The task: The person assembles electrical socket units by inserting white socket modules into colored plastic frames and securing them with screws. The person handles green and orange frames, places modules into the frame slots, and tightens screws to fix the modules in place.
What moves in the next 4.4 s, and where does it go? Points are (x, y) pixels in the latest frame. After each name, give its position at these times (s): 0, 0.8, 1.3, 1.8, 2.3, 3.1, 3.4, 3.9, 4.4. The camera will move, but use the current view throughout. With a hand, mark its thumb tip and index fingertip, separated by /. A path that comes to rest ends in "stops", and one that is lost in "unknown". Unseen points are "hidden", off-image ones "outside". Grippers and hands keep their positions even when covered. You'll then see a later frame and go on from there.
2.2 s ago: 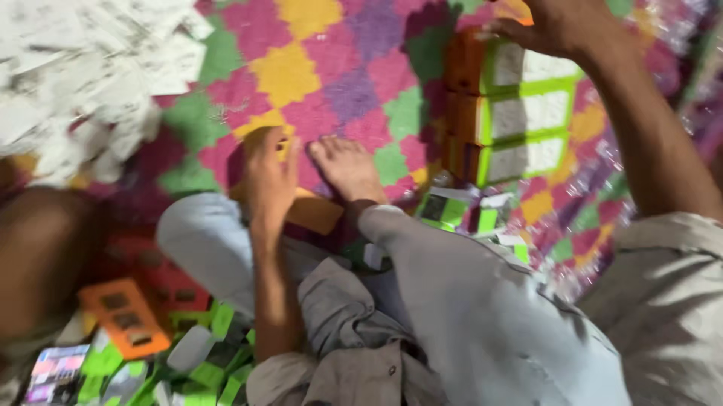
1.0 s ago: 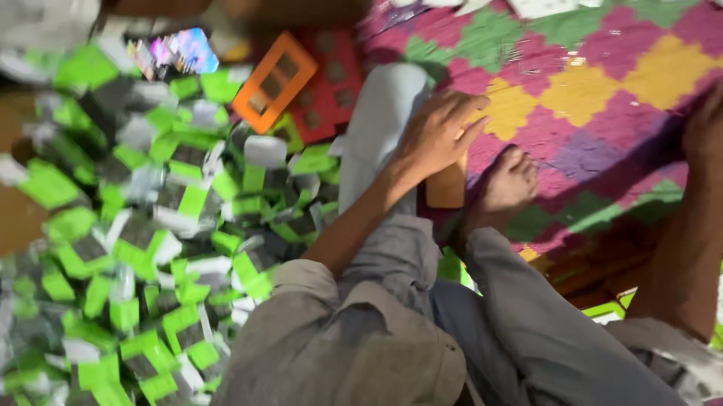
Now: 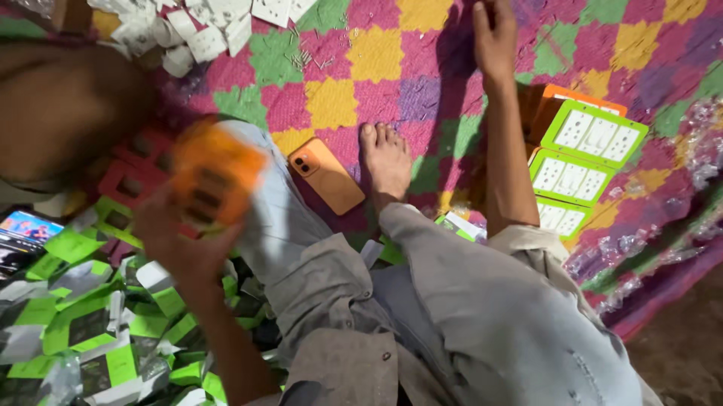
orange three-slot faceplate: (210, 184) (377, 90) (371, 102) (370, 82) (370, 72) (380, 60) (394, 53) (364, 76) (386, 75)
wooden back box: (224, 156) (374, 79) (369, 81) (373, 52) (374, 62) (406, 75) (402, 77) (374, 97) hidden
left hand: (243, 210)/(187, 187) (342, 122)/(322, 90) (337, 114)/(319, 103) (343, 102)/(320, 86) (346, 85)/(323, 82) (362, 92)/(331, 69) (369, 98)/(344, 61) (339, 95)/(321, 86) (344, 78)/(349, 68)

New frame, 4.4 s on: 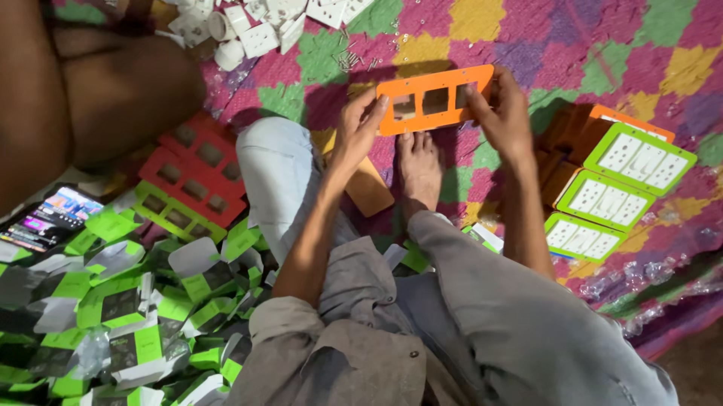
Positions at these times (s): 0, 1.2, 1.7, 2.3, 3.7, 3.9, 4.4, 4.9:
orange three-slot faceplate: (434, 100) (417, 96) (419, 98) (424, 120) (425, 112) (426, 113) (433, 108) (438, 120)
white socket module: hidden (395, 94) (390, 110) (398, 123) (400, 117) (402, 118) (405, 101) (411, 119)
left hand: (388, 95)/(393, 85) (360, 81)/(381, 65) (390, 103)/(392, 81) (411, 107)/(406, 89) (406, 114)/(402, 86) (411, 122)/(404, 90) (416, 135)/(394, 78) (433, 152)/(409, 101)
right hand: (469, 91)/(476, 76) (397, 98)/(409, 96) (402, 116)/(412, 120) (358, 48)/(348, 38) (406, 112)/(410, 100) (408, 109)/(423, 85) (447, 78)/(459, 98) (450, 88)/(459, 103)

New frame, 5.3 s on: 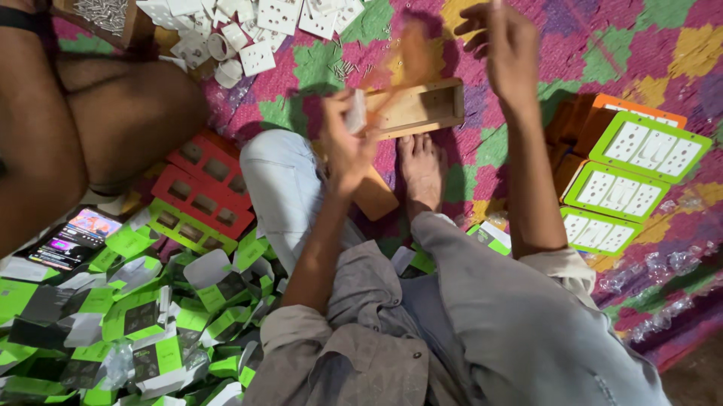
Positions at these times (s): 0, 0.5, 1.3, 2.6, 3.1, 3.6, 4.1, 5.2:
orange three-slot faceplate: (390, 79) (283, 68) (307, 64) (327, 66) (333, 67) (336, 66) (332, 66) (325, 69)
white socket module: (356, 111) (316, 101) (335, 99) (352, 108) (355, 109) (357, 110) (355, 108) (350, 112)
left hand: (381, 118)/(352, 96) (267, 99)/(318, 70) (286, 94)/(337, 71) (304, 95)/(339, 77) (308, 94)/(344, 75) (310, 94)/(355, 76) (308, 94)/(345, 72) (304, 95)/(340, 79)
right hand: (483, 10)/(460, 22) (385, 48)/(386, 39) (389, 93)/(385, 82) (369, 103)/(371, 93) (374, 111)/(371, 99) (373, 114)/(376, 95) (376, 110)/(373, 97) (375, 110)/(373, 102)

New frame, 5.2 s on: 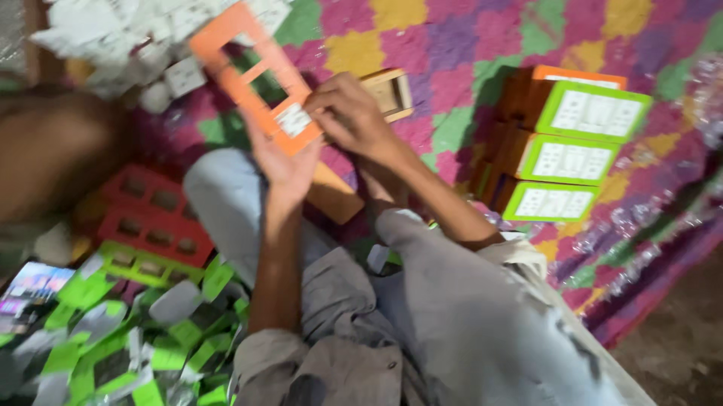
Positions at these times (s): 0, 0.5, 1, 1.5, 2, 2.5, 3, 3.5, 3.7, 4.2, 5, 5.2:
orange three-slot faceplate: (258, 79) (258, 80) (262, 82) (263, 84) (275, 79) (291, 84) (276, 95) (282, 85) stops
white socket module: (293, 120) (293, 118) (296, 120) (296, 122) (305, 118) (318, 124) (305, 131) stops
left hand: (240, 110)/(275, 87) (238, 113)/(277, 88) (245, 112)/(281, 87) (244, 113)/(281, 88) (255, 108)/(303, 89) (268, 112)/(307, 94) (255, 121)/(299, 100) (260, 117)/(299, 93) stops
right hand: (314, 116)/(311, 108) (312, 115)/(309, 103) (314, 117)/(314, 102) (315, 117)/(315, 104) (324, 114)/(324, 100) (332, 122)/(328, 110) (320, 131)/(321, 115) (326, 123)/(325, 111) stops

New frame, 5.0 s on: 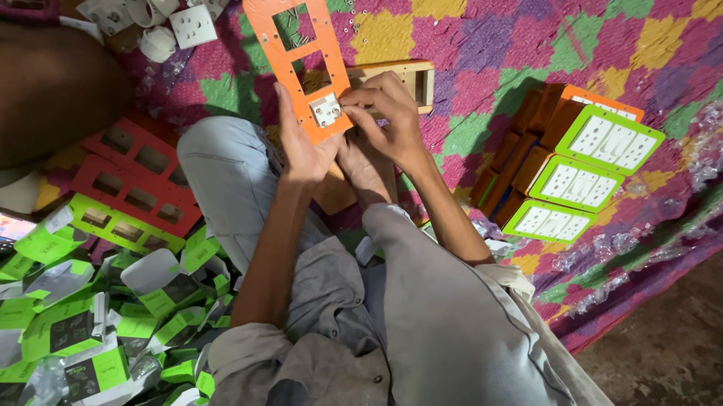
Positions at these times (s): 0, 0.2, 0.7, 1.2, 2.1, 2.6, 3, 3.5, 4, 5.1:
orange three-slot faceplate: (304, 62) (304, 62) (303, 63) (310, 61) (308, 62) (313, 63) (307, 64) (298, 64) (294, 62) (268, 22)
white socket module: (325, 109) (327, 109) (324, 110) (327, 110) (326, 110) (328, 110) (327, 112) (322, 111) (320, 108) (299, 59)
left hand: (273, 89)/(315, 69) (273, 89)/(316, 68) (274, 91)/(315, 70) (281, 93)/(315, 70) (278, 94)/(316, 71) (282, 95)/(316, 73) (278, 94)/(317, 73) (269, 91)/(315, 72) (266, 90)/(313, 71) (232, 44)/(261, 5)
right hand: (346, 111)/(349, 98) (347, 110)/(349, 97) (345, 111)/(349, 99) (347, 111)/(349, 96) (345, 109)/(350, 98) (348, 112)/(350, 99) (345, 109)/(349, 100) (338, 111)/(340, 99) (333, 114)/(343, 92) (363, 23)/(364, 18)

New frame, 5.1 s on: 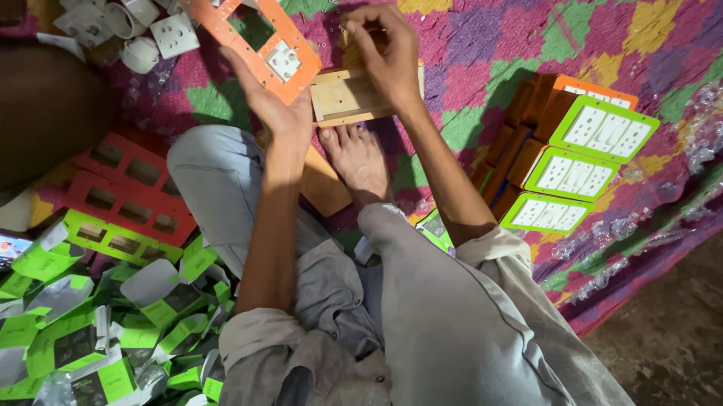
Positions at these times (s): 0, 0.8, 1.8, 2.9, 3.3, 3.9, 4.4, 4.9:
orange three-slot faceplate: (249, 25) (227, 65) (237, 57) (245, 56) (249, 56) (255, 58) (261, 58) (262, 58)
white socket module: (284, 61) (265, 112) (273, 104) (282, 104) (283, 102) (288, 105) stops
left hand: (213, 50)/(240, 7) (210, 112)/(263, 82) (214, 102)/(274, 76) (222, 96)/(267, 68) (224, 94)/(270, 66) (227, 92)/(276, 69) (230, 90)/(282, 71) (229, 92)/(285, 70)

